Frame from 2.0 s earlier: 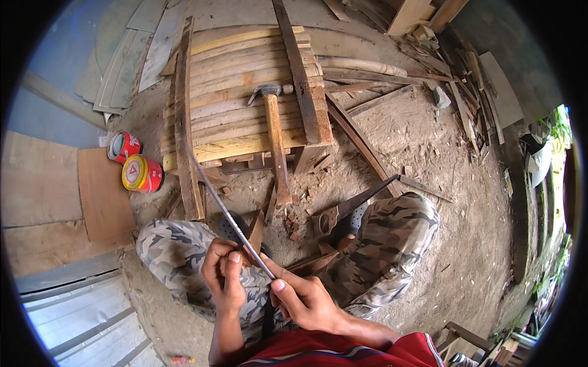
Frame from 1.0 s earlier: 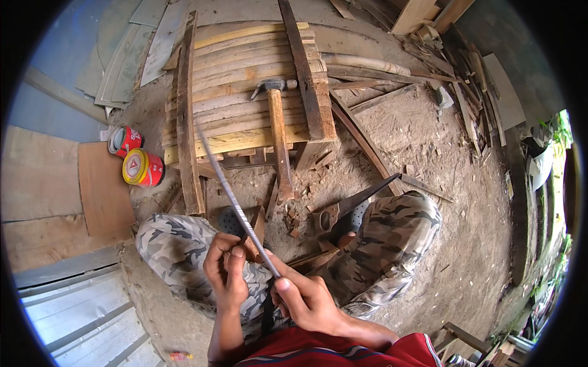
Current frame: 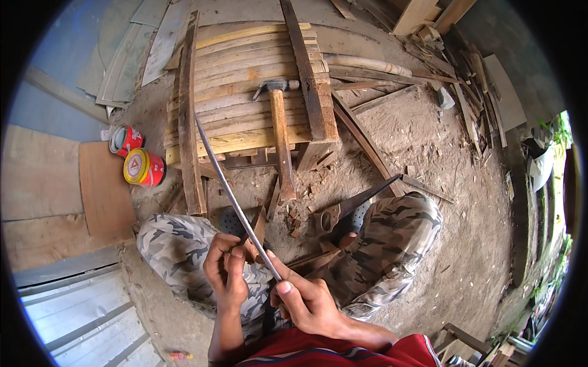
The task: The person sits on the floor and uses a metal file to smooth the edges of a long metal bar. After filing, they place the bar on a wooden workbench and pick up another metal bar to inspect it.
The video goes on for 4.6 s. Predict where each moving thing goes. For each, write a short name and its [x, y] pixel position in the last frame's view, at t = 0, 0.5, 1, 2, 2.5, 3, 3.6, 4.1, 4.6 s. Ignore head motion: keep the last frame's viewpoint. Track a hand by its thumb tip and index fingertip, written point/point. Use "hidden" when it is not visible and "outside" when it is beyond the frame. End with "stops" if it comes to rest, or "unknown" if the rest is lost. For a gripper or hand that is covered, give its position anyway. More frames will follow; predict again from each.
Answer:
long metal blade (machete): [234, 204] [244, 199] [237, 202] [279, 189] [293, 183] [235, 212] [202, 244] [201, 239] [206, 232]
tapered brown wooden piece: [256, 234] [256, 233] [254, 234] [251, 228] [254, 203] [248, 216] [245, 233] stops
left hand: [239, 249]/[240, 251] [237, 248]/[238, 249] [234, 247]/[236, 253] [232, 228]/[238, 225] [224, 188]/[236, 184] [215, 224]/[214, 215] [212, 259]/[208, 239] [213, 259]/[211, 243] [218, 260]/[216, 251]
right hand: [279, 284]/[270, 253] [282, 286]/[273, 253] [280, 283]/[271, 252] [289, 262]/[292, 229] [297, 256]/[305, 223] [282, 276]/[277, 239] [265, 292]/[252, 259] [266, 288]/[255, 261] [268, 289]/[257, 265]

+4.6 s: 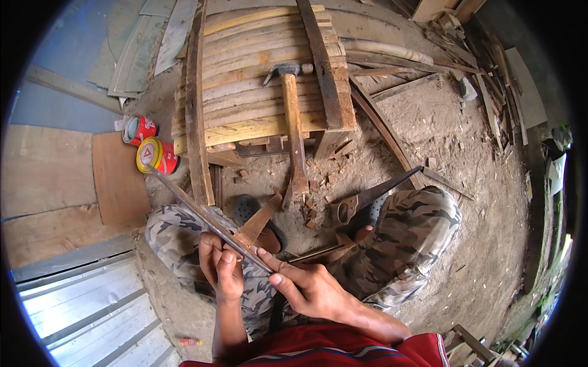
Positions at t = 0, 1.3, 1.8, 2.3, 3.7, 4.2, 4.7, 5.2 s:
long metal blade (machete): [213, 224] [246, 205] [235, 204] [234, 210] [234, 207] [244, 217] [276, 193] [287, 210]
tapered brown wooden piece: [256, 223] [260, 227] [262, 228] [261, 230] [264, 231] [264, 232] [262, 233] [282, 247]
left hand: [223, 253]/[223, 243] [242, 252]/[237, 246] [246, 256]/[241, 248] [246, 259]/[243, 253] [251, 263]/[246, 258] [248, 261]/[243, 255] [252, 262]/[244, 253] [294, 295]/[288, 264]
right hand: [274, 285]/[264, 258] [288, 276]/[281, 244] [291, 281]/[279, 251] [289, 284]/[278, 254] [290, 281]/[278, 253] [290, 277]/[279, 247] [294, 273]/[299, 236] [298, 290]/[299, 253]

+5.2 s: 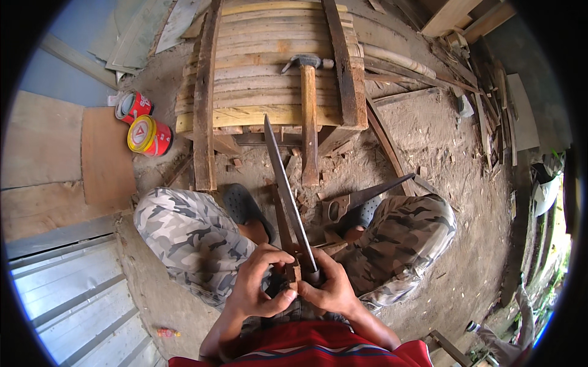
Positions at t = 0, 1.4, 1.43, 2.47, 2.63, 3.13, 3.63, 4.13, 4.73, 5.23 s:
long metal blade (machete): [289, 202] [277, 221] [274, 220] [266, 215] [270, 227] [266, 238] [264, 220] [261, 221] [266, 207] [277, 199]
tapered brown wooden piece: [286, 240] [284, 234] [285, 230] [284, 221] [282, 221] [284, 219] [282, 218] [279, 217] stops
left hand: [295, 291]/[291, 258] [287, 270]/[276, 261] [287, 269]/[276, 260] [279, 256]/[269, 254] [273, 255]/[265, 253] [278, 255]/[267, 253] [274, 251]/[264, 248] [260, 252]/[258, 240] [258, 241]/[256, 228] [266, 238]/[264, 225]
right hand: [296, 285]/[299, 247] [312, 305]/[310, 264] [313, 306]/[311, 265] [314, 299]/[310, 257] [313, 297]/[309, 258] [316, 299]/[310, 261] [313, 296]/[311, 254] [295, 294]/[299, 254] [293, 292]/[299, 252] [299, 293]/[307, 250]

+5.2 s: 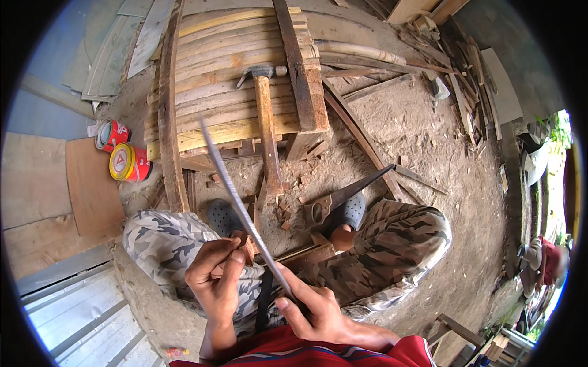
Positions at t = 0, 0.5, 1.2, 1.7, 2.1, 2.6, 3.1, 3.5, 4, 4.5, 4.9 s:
long metal blade (machete): [244, 217] [246, 214] [228, 236] [228, 228] [231, 219] [229, 223] [228, 226] [247, 201] [231, 221] [226, 225] [232, 214]
left hand: [239, 255]/[235, 243] [233, 253]/[228, 241] [226, 253]/[223, 243] [226, 251]/[225, 245] [226, 251]/[223, 243] [226, 250]/[224, 243] [227, 249]/[225, 241] [225, 248]/[222, 240] stops
right hand: [279, 304]/[280, 262] [279, 302]/[280, 264] [274, 302]/[271, 260] [270, 301]/[269, 259] [272, 302]/[272, 258] [272, 302]/[271, 256] [268, 300]/[269, 255] [274, 300]/[277, 254] [268, 299]/[267, 257] stops

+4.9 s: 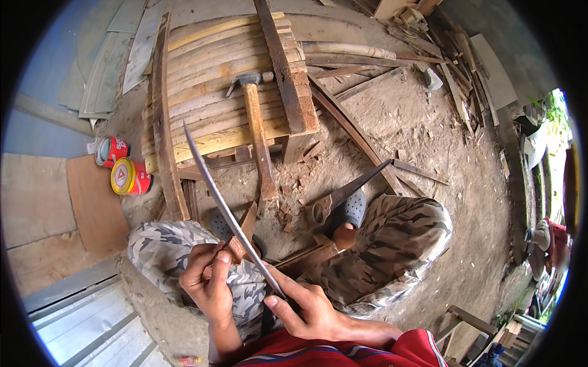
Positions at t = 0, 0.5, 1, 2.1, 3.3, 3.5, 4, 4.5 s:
long metal blade (machete): [230, 220] [221, 218] [225, 218] [226, 221] [291, 192] [293, 194] [284, 200] [238, 233]
tapered brown wooden piece: [243, 234] [243, 234] [244, 234] [245, 234] [242, 201] [237, 194] [226, 188] [233, 231]
left hand: [223, 254]/[220, 247] [225, 254]/[222, 247] [226, 253]/[224, 247] [229, 254]/[225, 247] [208, 190]/[227, 191] [198, 176]/[217, 182] [187, 174]/[201, 178] [197, 253]/[196, 234]
right hand: [267, 302]/[264, 260] [264, 300]/[263, 258] [263, 299]/[262, 255] [263, 297]/[264, 253] [295, 255]/[303, 222] [295, 254]/[302, 223] [292, 259]/[296, 229] [285, 291]/[277, 258]

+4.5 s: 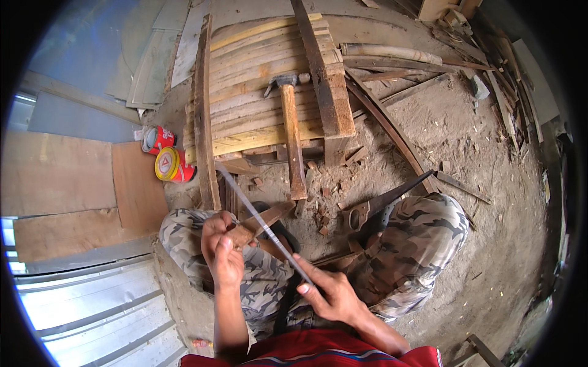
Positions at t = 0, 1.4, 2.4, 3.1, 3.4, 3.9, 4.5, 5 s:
long metal blade (machete): [264, 226] [243, 228] [247, 228] [250, 226] [243, 239] [242, 221] [247, 240] [246, 224]
tapered brown wooden piece: [258, 223] [266, 238] [264, 235] [266, 232] [266, 233] [266, 233] [263, 231] [258, 231]
left hand: [220, 237]/[225, 221] [244, 273]/[245, 263] [244, 263]/[242, 261] [244, 263]/[248, 258] [242, 260]/[245, 258] [244, 260]/[246, 258] [240, 262]/[239, 257] [232, 256]/[236, 252]
right hand: [299, 289]/[298, 254] [288, 302]/[281, 273] [284, 298]/[281, 268] [285, 293]/[280, 263] [282, 297]/[278, 266] [283, 294]/[280, 262] [284, 294]/[280, 265] [282, 292]/[276, 265]

